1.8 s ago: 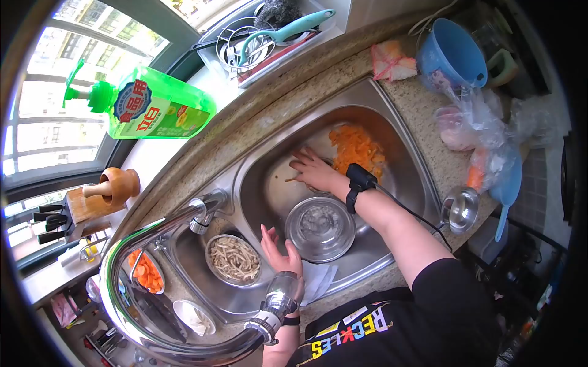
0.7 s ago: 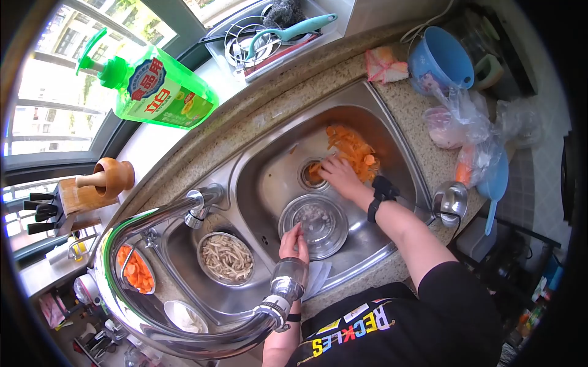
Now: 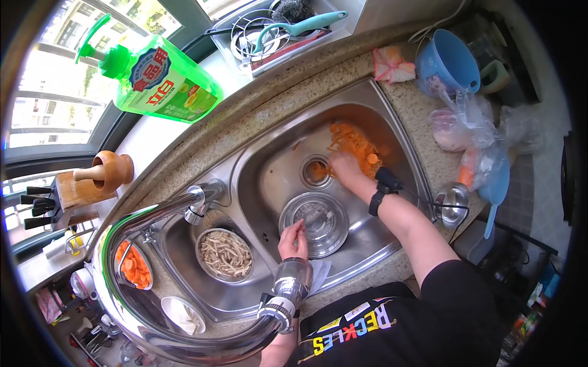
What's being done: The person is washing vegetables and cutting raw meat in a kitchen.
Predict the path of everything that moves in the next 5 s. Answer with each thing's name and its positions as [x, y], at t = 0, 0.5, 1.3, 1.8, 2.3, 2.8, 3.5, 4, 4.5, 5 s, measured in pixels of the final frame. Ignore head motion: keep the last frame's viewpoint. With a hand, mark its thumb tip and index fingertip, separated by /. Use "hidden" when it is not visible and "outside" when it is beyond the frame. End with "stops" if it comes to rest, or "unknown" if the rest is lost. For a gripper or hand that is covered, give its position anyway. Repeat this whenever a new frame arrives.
bunch of carrot peels: [355, 150] [355, 160] [371, 209] [369, 214] [359, 229] [369, 212] [385, 209] [456, 237] [501, 225] [465, 198]
left hand: [299, 229]/[301, 220] [303, 229]/[306, 221] [357, 212]/[361, 211] [358, 215]/[365, 222] [351, 234]/[351, 234] [344, 242]/[348, 237] [375, 240]/[393, 232] [455, 256]/[463, 248] [504, 230]/[506, 228] [483, 209]/[481, 208]
right hand: [336, 162]/[334, 162] [332, 170]/[334, 145] [357, 227]/[356, 213] [353, 239]/[352, 227] [363, 238]/[357, 227] [373, 231]/[374, 211] [401, 234]/[406, 217] [481, 272]/[486, 259] [517, 239]/[519, 230] [480, 197]/[480, 195]

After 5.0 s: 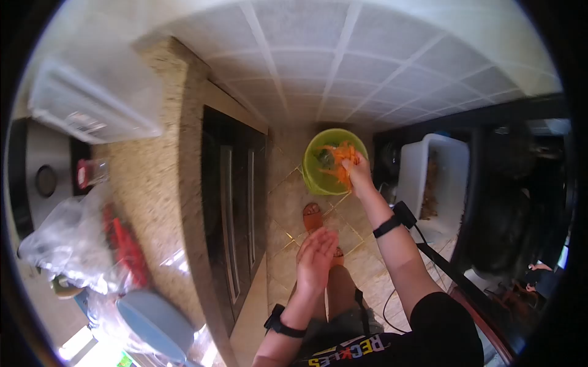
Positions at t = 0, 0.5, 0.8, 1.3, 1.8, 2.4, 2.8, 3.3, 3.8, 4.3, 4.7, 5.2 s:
left hand: [312, 240]/[320, 227] [305, 249]/[309, 241] [314, 281]/[318, 272] outside outside outside outside outside outside outside outside outside
right hand: [340, 159]/[342, 149] [340, 157]/[344, 153] [361, 164]/[352, 160] outside outside outside outside outside outside outside outside [192, 357]/[190, 344]

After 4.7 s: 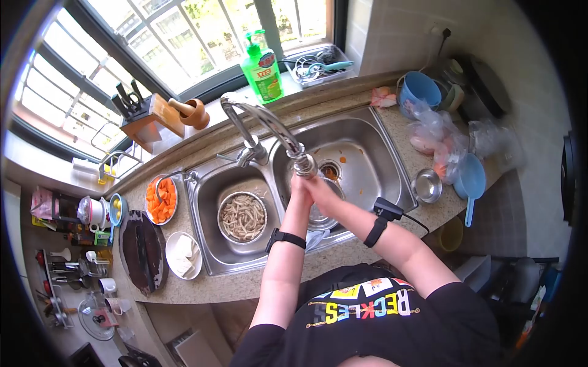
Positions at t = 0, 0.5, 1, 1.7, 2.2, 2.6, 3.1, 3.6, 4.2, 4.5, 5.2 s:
large empty steel bowl: [322, 206] [320, 206] [313, 194] [316, 197] [336, 181] [325, 204] [320, 192] [338, 154] [323, 179] [310, 176] [316, 188]
left hand: [304, 161]/[310, 157] [308, 185]/[307, 179] [314, 221]/[315, 216] [307, 245]/[300, 248] [304, 234]/[299, 235] [295, 216]/[292, 212] [300, 218]/[299, 213] [309, 217]/[308, 213] [309, 226]/[308, 222] [309, 232]/[308, 227] [309, 233]/[308, 228]
right hand: [301, 174]/[293, 174] [335, 196]/[343, 189] [334, 190]/[334, 187] [333, 184]/[330, 172] [357, 177]/[353, 159] [352, 204]/[350, 201] [345, 198]/[344, 197] [354, 161]/[353, 162] [344, 176]/[343, 175] [325, 168]/[325, 161] [340, 180]/[336, 178]

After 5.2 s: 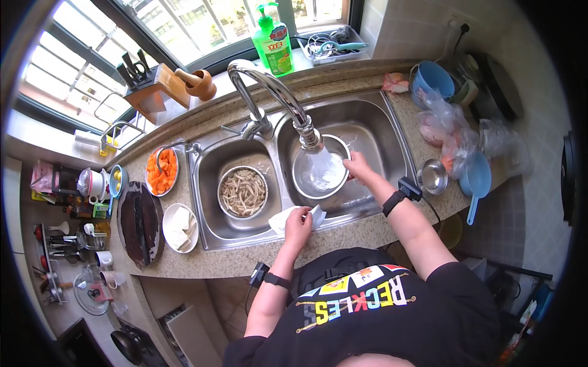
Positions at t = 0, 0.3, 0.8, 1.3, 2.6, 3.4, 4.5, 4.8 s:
large empty steel bowl: [321, 167] [329, 178] [315, 171] [354, 162] [324, 170] [328, 178] stops
left hand: [309, 212]/[309, 208] [308, 215]/[308, 211] [310, 209]/[310, 204] [318, 160]/[318, 156] [296, 163]/[295, 160] [243, 127]/[233, 129] [311, 180]/[315, 181] [327, 199]/[325, 209]
right hand: [346, 160]/[341, 159] [356, 183]/[354, 178] [345, 178]/[348, 177] [371, 184]/[371, 184] [357, 168]/[356, 152] [351, 168]/[348, 150] [348, 190]/[348, 184] [357, 202]/[355, 193]

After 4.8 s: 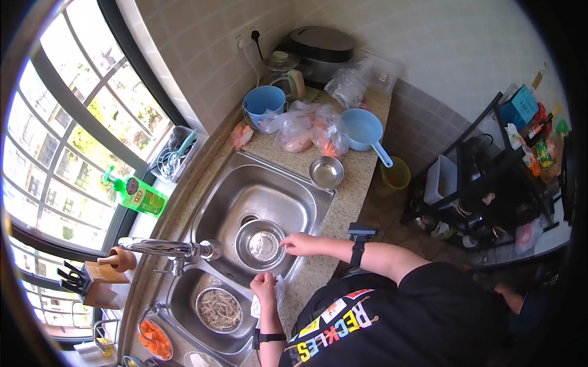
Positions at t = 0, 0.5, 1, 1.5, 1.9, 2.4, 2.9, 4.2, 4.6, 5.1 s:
knotted clear plastic bag of meat: [300, 120] [300, 120] [294, 127] [311, 89] [300, 79] [283, 236] [259, 304] outside outside outside
left hand: [267, 268]/[272, 275] [273, 264]/[263, 256] [288, 233]/[284, 229] [293, 228]/[289, 225] [293, 212]/[285, 208] [301, 231]/[280, 229] [251, 320]/[251, 307] outside outside outside
right hand: [287, 250]/[281, 245] [305, 200]/[302, 194] [292, 122]/[288, 114] [304, 70]/[307, 73] [295, 51]/[299, 57] [290, 224]/[293, 220] [262, 298]/[261, 301] outside outside [91, 302]/[83, 290]

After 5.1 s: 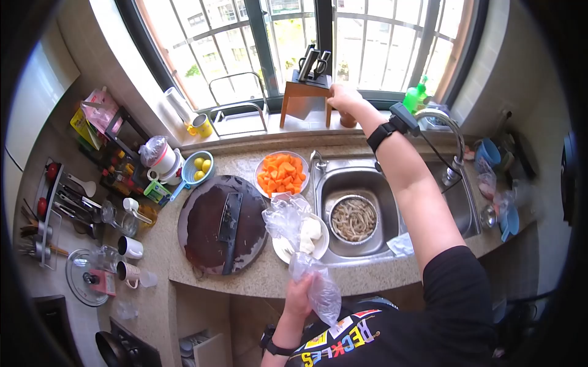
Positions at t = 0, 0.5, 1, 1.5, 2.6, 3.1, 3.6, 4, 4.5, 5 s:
knotted clear plastic bag of meat: [311, 271] [329, 239] [350, 250] [396, 274] [466, 229] [459, 246] [464, 251] [466, 253] [462, 254] [459, 255]
black kitchen scissors: [319, 68] [315, 65] [420, 86] [405, 279] [477, 249] [470, 262] [460, 273] [468, 268] stops
left hand: [312, 276]/[315, 266] [330, 242]/[333, 236] [344, 241]/[352, 238] [401, 265]/[412, 264] [467, 231]/[465, 231] [457, 245]/[456, 247] [464, 247]/[460, 247] [468, 253]/[462, 250] [465, 253]/[459, 251] [461, 255]/[455, 254]
right hand: [332, 94]/[333, 82] [319, 54]/[322, 52] [418, 110]/[424, 125] [411, 292]/[414, 288] [481, 267]/[480, 260] [474, 276]/[474, 275] [460, 285]/[461, 286] [470, 275]/[466, 284] [465, 278]/[464, 287] [465, 276]/[464, 286]

